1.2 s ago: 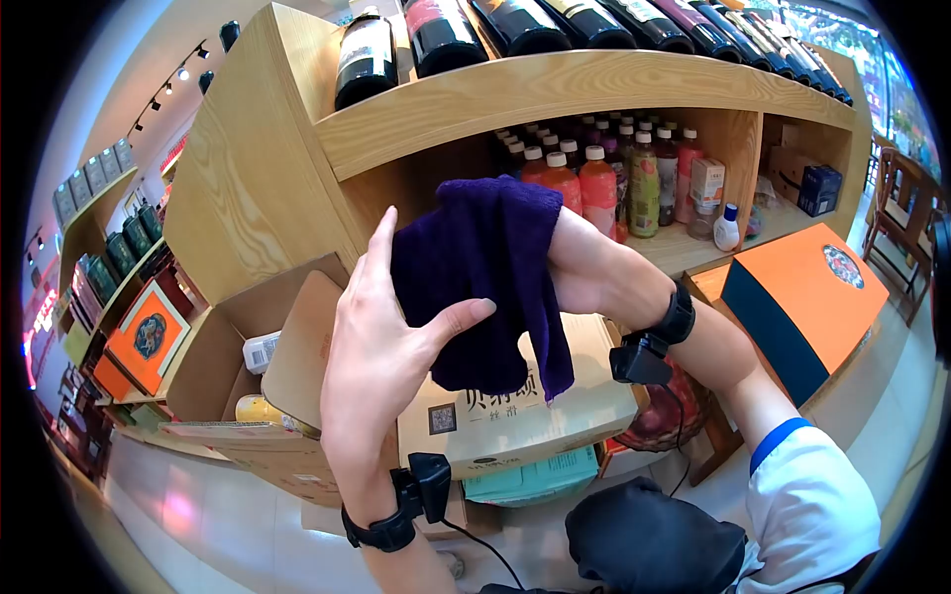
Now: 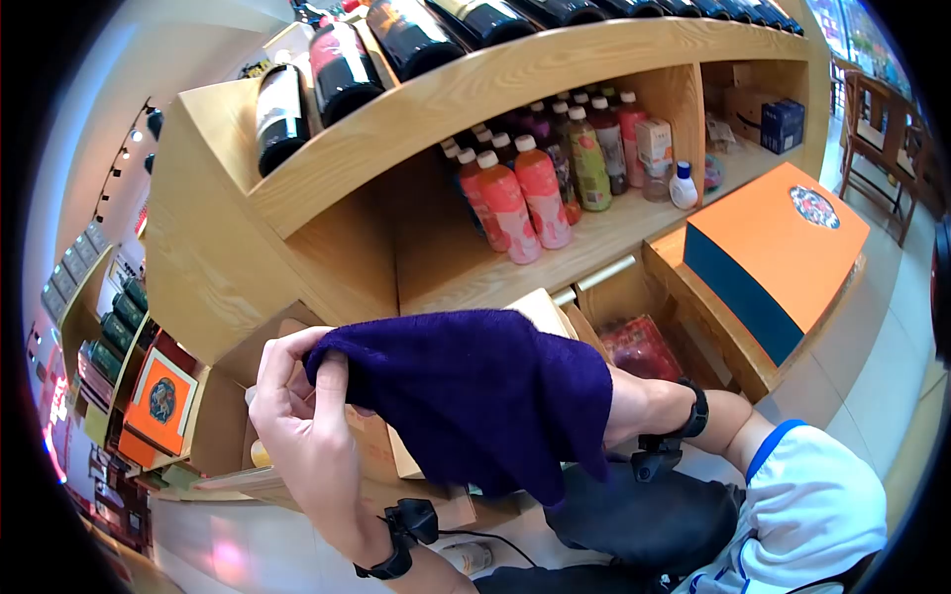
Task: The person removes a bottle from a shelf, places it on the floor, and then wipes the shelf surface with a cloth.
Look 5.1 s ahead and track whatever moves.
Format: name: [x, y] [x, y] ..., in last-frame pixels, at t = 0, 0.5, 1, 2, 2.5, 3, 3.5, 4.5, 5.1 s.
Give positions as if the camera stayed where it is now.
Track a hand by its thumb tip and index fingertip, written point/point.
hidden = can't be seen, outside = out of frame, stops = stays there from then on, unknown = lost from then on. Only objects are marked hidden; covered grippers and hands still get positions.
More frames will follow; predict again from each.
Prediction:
purple cloth: [468, 398] [583, 389] [645, 347] [579, 262] [557, 268] [539, 285] [504, 307] [435, 341] [423, 346]
left hand: [333, 347]/[333, 341] [565, 442]/[572, 372] [585, 452]/[594, 372] [546, 424]/[523, 344] [542, 419]/[516, 341] [516, 407]/[489, 345] [498, 401]/[464, 345] [485, 395]/[455, 339] [492, 396]/[456, 340]
right hand: [519, 361]/[474, 378] [580, 346]/[534, 368] [635, 333]/[615, 304] [577, 277]/[567, 270] [569, 280]/[557, 275] [550, 275]/[546, 277] [508, 284]/[508, 292] [423, 323]/[417, 327] [416, 337]/[412, 341]

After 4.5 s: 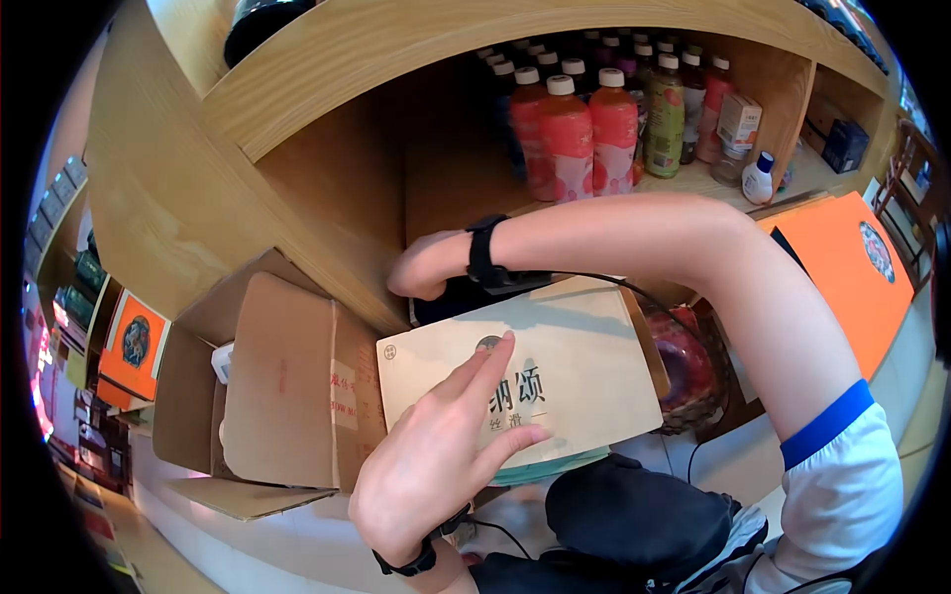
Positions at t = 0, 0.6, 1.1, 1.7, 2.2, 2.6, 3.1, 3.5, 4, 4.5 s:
purple cloth: [450, 304] [434, 308] [454, 279] [403, 299] [392, 415] [322, 405] [185, 493] [197, 537] [171, 575] hidden
left hand: [542, 426]/[502, 334] [558, 435]/[506, 341] [551, 454]/[487, 348] [414, 365]/[281, 285] [373, 413]/[322, 359] [271, 415]/[246, 368] [125, 482]/[82, 428] [152, 538]/[128, 511] [176, 592]/[144, 566] unknown
right hand: [438, 281]/[429, 283] [427, 297]/[420, 299] [419, 257]/[407, 249] [372, 186]/[349, 207] [321, 360]/[341, 300] [590, 455]/[572, 373] [594, 463]/[569, 420] [532, 493]/[505, 445] unknown

